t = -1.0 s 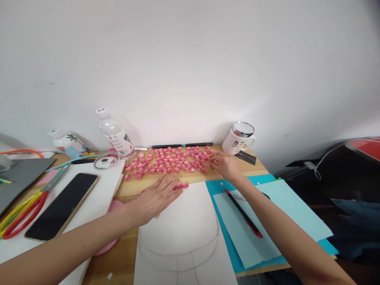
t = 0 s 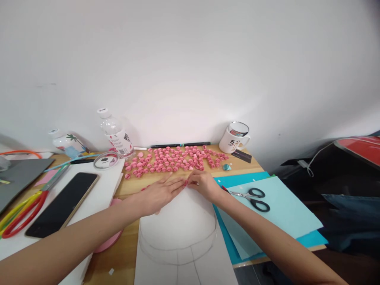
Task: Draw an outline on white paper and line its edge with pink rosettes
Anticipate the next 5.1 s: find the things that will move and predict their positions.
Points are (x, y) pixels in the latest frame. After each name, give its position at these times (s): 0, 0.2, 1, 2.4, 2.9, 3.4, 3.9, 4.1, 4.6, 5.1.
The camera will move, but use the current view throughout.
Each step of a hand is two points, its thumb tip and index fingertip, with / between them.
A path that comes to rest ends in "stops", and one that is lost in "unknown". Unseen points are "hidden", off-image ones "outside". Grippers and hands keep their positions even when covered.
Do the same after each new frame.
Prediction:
right hand: (189, 184)/(188, 188) (190, 183)/(187, 185) (188, 183)/(185, 184) (203, 148)/(200, 148) (195, 147)/(193, 148) (189, 146)/(187, 146) (192, 149)/(190, 150) (192, 148)/(190, 150) (192, 149)/(191, 149) (196, 152)/(194, 154)

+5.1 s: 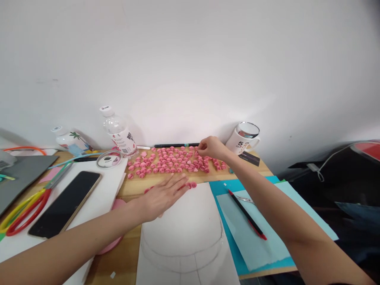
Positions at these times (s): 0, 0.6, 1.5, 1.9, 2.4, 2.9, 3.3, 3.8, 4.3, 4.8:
pink rosette: (198, 150) (199, 183) (198, 184) stops
pink rosette: hidden hidden hidden hidden hidden hidden (182, 159) (206, 179) (205, 185) (204, 185)
left hand: (159, 207)/(192, 186) (159, 207)/(193, 188) (160, 205)/(193, 188) (159, 204)/(192, 188) (161, 205)/(190, 192) (163, 207)/(187, 203) stops
right hand: (202, 153)/(199, 155) (205, 182)/(199, 186) (199, 184)/(197, 190) (200, 186)/(196, 187) (202, 183)/(197, 182) (180, 160)/(182, 162) (181, 160)/(182, 164) (207, 181)/(209, 186) (207, 187)/(206, 191) (204, 185)/(200, 186)

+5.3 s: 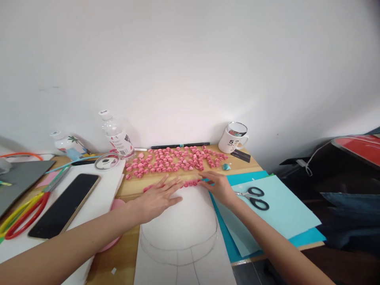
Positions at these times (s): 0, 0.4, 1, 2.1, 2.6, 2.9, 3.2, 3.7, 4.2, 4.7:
white paper with pencil outline: (182, 235) (182, 235) (182, 235) (182, 235) (182, 235) (182, 235) (182, 235) (174, 238) (174, 235) (173, 231)
pink rosette: hidden (212, 160) (211, 169) (205, 182) (205, 181) (205, 182) (198, 177) stops
left hand: (162, 201)/(182, 201) (163, 202)/(181, 201) (163, 201)/(182, 202) (161, 200)/(182, 201) (161, 201)/(183, 201) (155, 203)/(180, 198) (136, 206)/(139, 194) (129, 237)/(131, 215) (133, 231)/(136, 218) (134, 216)/(139, 219)
right hand: (201, 180)/(199, 176) (211, 161)/(213, 161) (210, 168)/(212, 167) (204, 184)/(202, 181) (203, 184)/(202, 182) (204, 182)/(203, 179) (209, 184)/(207, 178) (204, 196)/(204, 186) (202, 198)/(202, 190) (202, 194)/(202, 186)

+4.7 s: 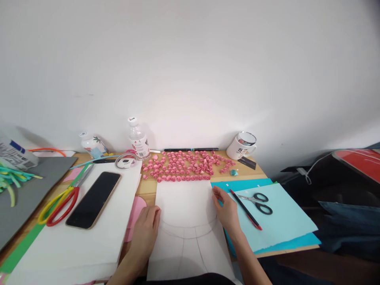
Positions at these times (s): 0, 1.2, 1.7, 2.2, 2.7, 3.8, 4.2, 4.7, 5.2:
pink rosette: hidden (185, 163) (184, 162) (161, 186) stops
left hand: (158, 211)/(160, 214) (150, 200)/(152, 205) (152, 200)/(153, 205) (156, 196)/(158, 195) (156, 192)/(159, 195) (158, 184)/(157, 193) (156, 183)/(156, 192) (155, 187)/(155, 195) (155, 189)/(156, 195)
right hand: (214, 195)/(213, 188) (186, 165)/(183, 165) (185, 165)/(181, 163) (162, 188)/(159, 188) (158, 188)/(156, 189) (162, 190)/(159, 191) (162, 190)/(157, 187) (186, 171)/(183, 171) (186, 172)/(183, 172)

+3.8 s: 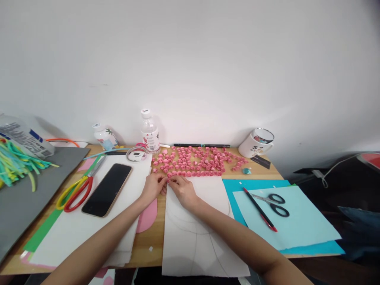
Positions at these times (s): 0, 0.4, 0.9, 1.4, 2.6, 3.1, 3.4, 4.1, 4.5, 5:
pink rosette: hidden hidden (195, 163) (193, 162) (168, 186) stops
pink rosette: hidden hidden hidden hidden hidden hidden hidden (185, 147) (186, 147) (172, 191)
left hand: (168, 178)/(167, 186) (167, 176)/(167, 185) (165, 180)/(165, 188) (165, 183)/(166, 188) (169, 184)/(169, 188) (169, 183)/(168, 188) (167, 180)/(166, 187) (163, 186)/(164, 189) (162, 187)/(164, 190) (165, 192)/(166, 196)
right hand: (171, 184)/(168, 184) (172, 184)/(167, 181) (197, 166)/(193, 166) (196, 167)/(193, 167) (169, 187)/(167, 184) (168, 186)/(167, 188) (172, 182)/(171, 183) (186, 150)/(185, 149) (187, 148)/(186, 148) (173, 194)/(169, 193)

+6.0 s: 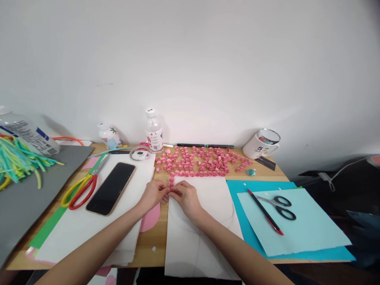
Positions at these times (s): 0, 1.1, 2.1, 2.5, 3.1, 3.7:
pink rosette: hidden hidden hidden (175, 161) (174, 161) (175, 200)
left hand: (171, 189)/(169, 195) (176, 186)/(172, 194) (174, 190)/(170, 193) (174, 190)/(170, 193) (174, 191)/(169, 194) (175, 199)/(172, 206)
right hand: (170, 193)/(169, 193) (174, 195)/(174, 193) (183, 163)/(179, 165) (175, 161)/(174, 163) (174, 162)/(171, 161) (180, 198)/(176, 200)

